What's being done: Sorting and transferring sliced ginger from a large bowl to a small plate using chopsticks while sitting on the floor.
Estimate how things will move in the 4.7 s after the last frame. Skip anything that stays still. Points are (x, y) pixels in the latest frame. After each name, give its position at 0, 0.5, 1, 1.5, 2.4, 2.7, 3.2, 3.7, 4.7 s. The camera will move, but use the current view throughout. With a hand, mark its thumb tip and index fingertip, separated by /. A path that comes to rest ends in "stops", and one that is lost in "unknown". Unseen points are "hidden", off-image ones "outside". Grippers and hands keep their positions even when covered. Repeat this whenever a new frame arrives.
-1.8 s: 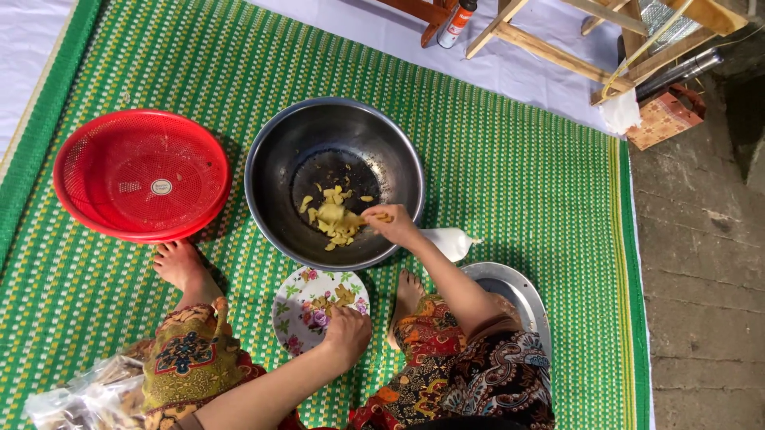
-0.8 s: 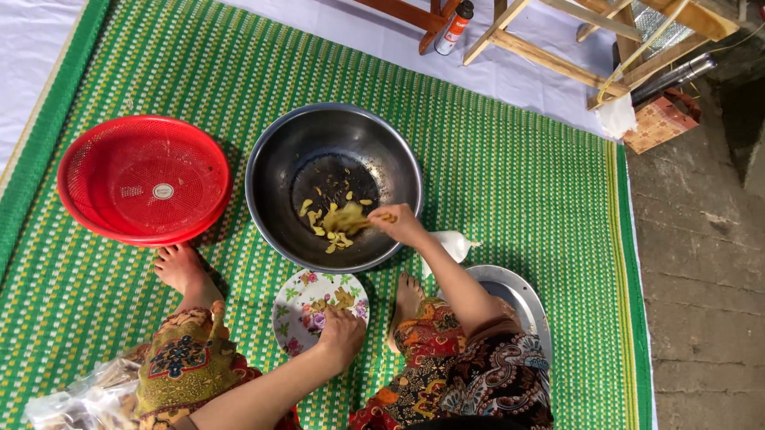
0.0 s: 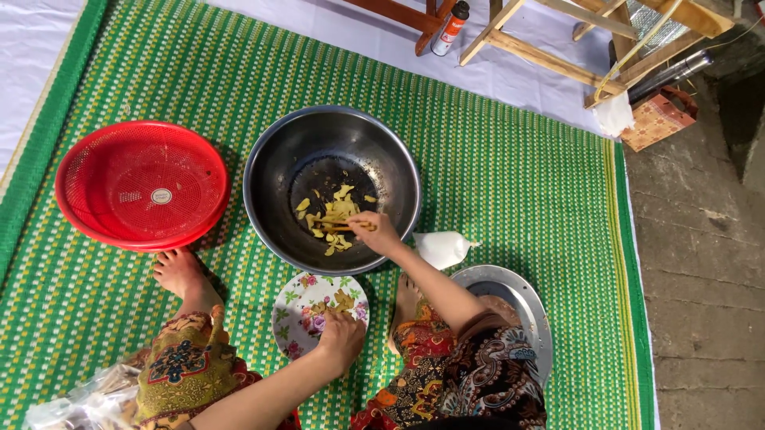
pair of wooden chopsticks: (344, 225) (383, 196) (368, 218) (379, 205) (369, 208) (369, 215) (378, 206) (366, 226) (388, 202)
right hand: (351, 224)/(346, 222) (393, 196)/(392, 191) (380, 212)/(376, 209) (387, 201)/(381, 198) (374, 206)/(368, 204) (373, 215)/(368, 215) (383, 205)/(379, 199) (371, 222)/(368, 221) (393, 205)/(389, 202)

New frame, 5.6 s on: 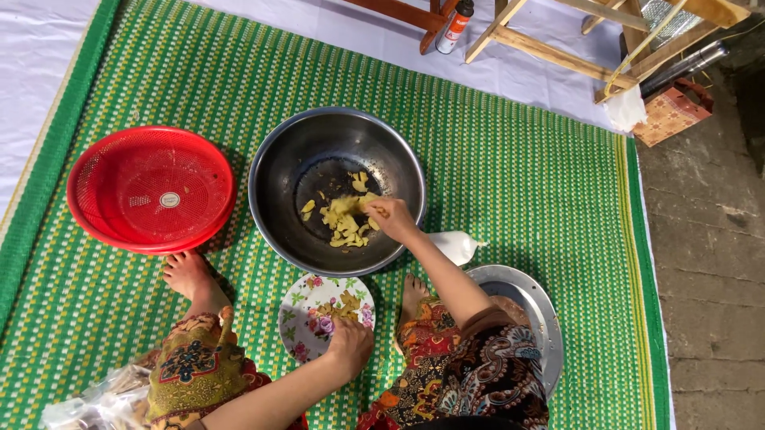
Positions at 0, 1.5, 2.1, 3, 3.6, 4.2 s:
pair of wooden chopsticks: (371, 207) (389, 213) (388, 235) (330, 245) (377, 241) (380, 242)
left hand: (359, 353)/(353, 330) (362, 347)/(350, 333) (368, 338)/(359, 327) stops
right hand: (368, 209)/(365, 207) (390, 221)/(387, 219) (392, 245)/(390, 238) (337, 253)/(334, 246) (380, 253)/(380, 242) (385, 252)/(383, 245)

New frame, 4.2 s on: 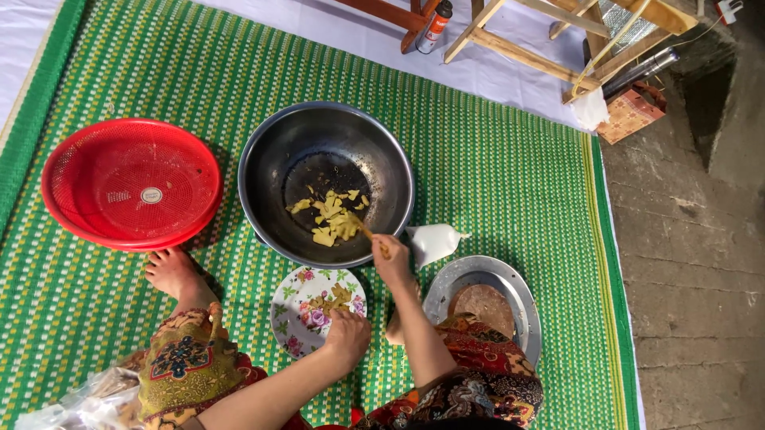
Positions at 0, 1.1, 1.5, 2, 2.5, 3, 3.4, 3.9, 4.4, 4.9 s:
pair of wooden chopsticks: (368, 234) (352, 238) (359, 233) (393, 233) (358, 227) (347, 219) (292, 198) (293, 205) (307, 199) (310, 190)
left hand: (360, 333)/(350, 318) (360, 337)/(353, 315) (356, 324)/(346, 317) (324, 305)/(320, 290) (350, 252)/(356, 209) (346, 227)/(355, 189) (284, 195)/(283, 191) (285, 197)/(285, 191) (305, 198)/(306, 194) (309, 186)/(310, 186)
right hand: (374, 244)/(372, 237) (360, 244)/(354, 241) (367, 244)/(363, 236) (392, 238)/(388, 233) (352, 245)/(352, 241) (369, 241)/(372, 211) (329, 326)/(320, 320) (321, 318)/(312, 312) (324, 319)/(317, 308) (333, 322)/(319, 310)

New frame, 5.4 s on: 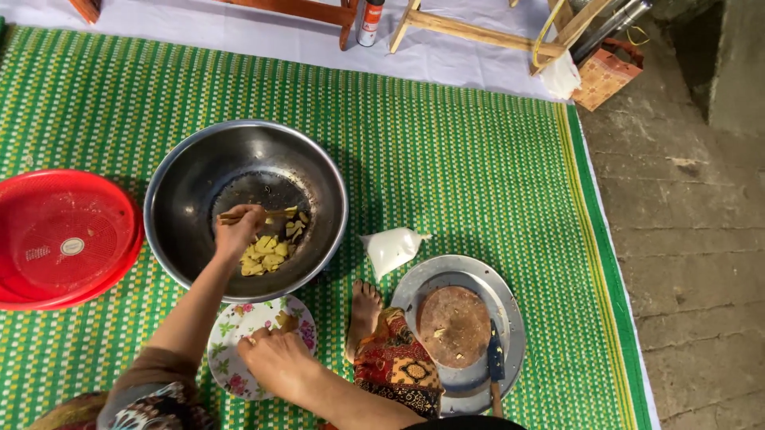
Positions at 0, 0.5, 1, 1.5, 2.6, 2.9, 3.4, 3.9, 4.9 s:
pair of wooden chopsticks: (258, 215) (236, 217) (256, 219) (269, 222) (267, 241) (227, 249) (265, 244) (243, 248) (264, 249)
left hand: (254, 214)/(266, 218) (232, 209)/(233, 208) (259, 214)/(259, 213) (268, 218)/(271, 217) (264, 235)/(268, 240) (222, 244)/(227, 248) (269, 242)/(274, 244) (244, 247)/(244, 249) (261, 248)/(263, 246)

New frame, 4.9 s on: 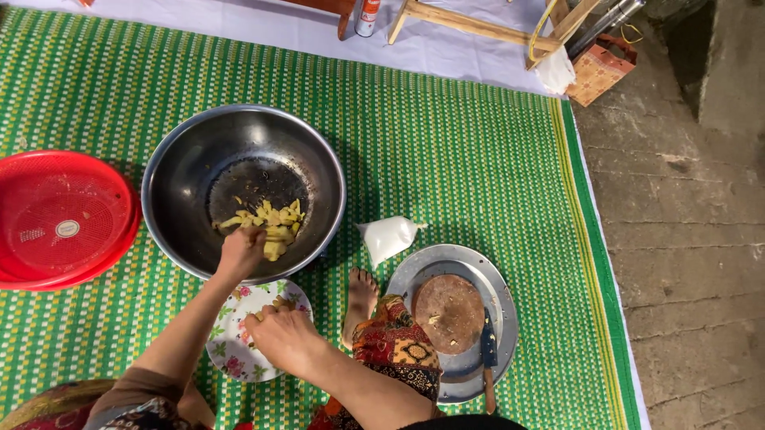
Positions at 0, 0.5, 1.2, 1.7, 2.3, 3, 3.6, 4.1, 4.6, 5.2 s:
pair of wooden chopsticks: (265, 238) (262, 237) (261, 223) (234, 222) (270, 215) (282, 211) (251, 214) (243, 214) (223, 224) (260, 223)
left hand: (262, 236)/(264, 234) (259, 232)/(265, 230) (258, 217)/(264, 214) (228, 219)/(232, 214) (270, 216)/(275, 215) (284, 205)/(283, 208) (248, 205)/(249, 208) (243, 214)/(244, 214) (221, 220)/(223, 219) (266, 219)/(275, 231)

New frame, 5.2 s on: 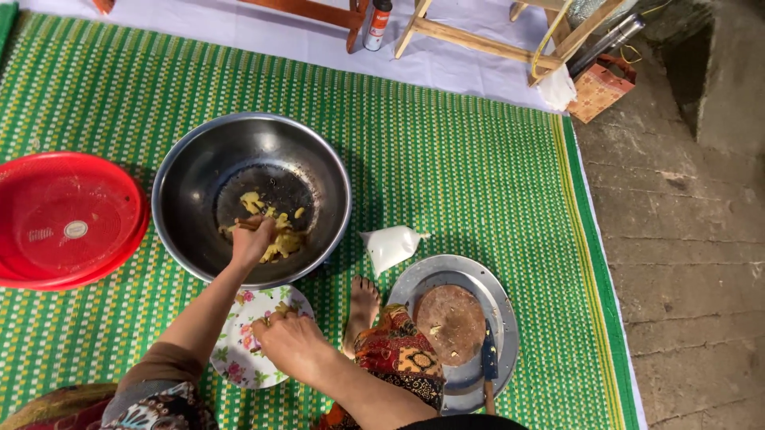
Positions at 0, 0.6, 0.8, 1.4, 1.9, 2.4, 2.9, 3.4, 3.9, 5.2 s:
pair of wooden chopsticks: (263, 226) (242, 227) (261, 229) (238, 226) (241, 226) (237, 232) (242, 232) (229, 237) (230, 237) (245, 239)
left hand: (268, 222)/(277, 234) (247, 220)/(255, 224) (263, 222)/(267, 222) (241, 224)/(250, 234) (241, 230)/(237, 229) (236, 231)/(236, 231) (243, 223)/(250, 224) (218, 227)/(213, 221) (219, 223)/(213, 216) (239, 227)/(245, 224)

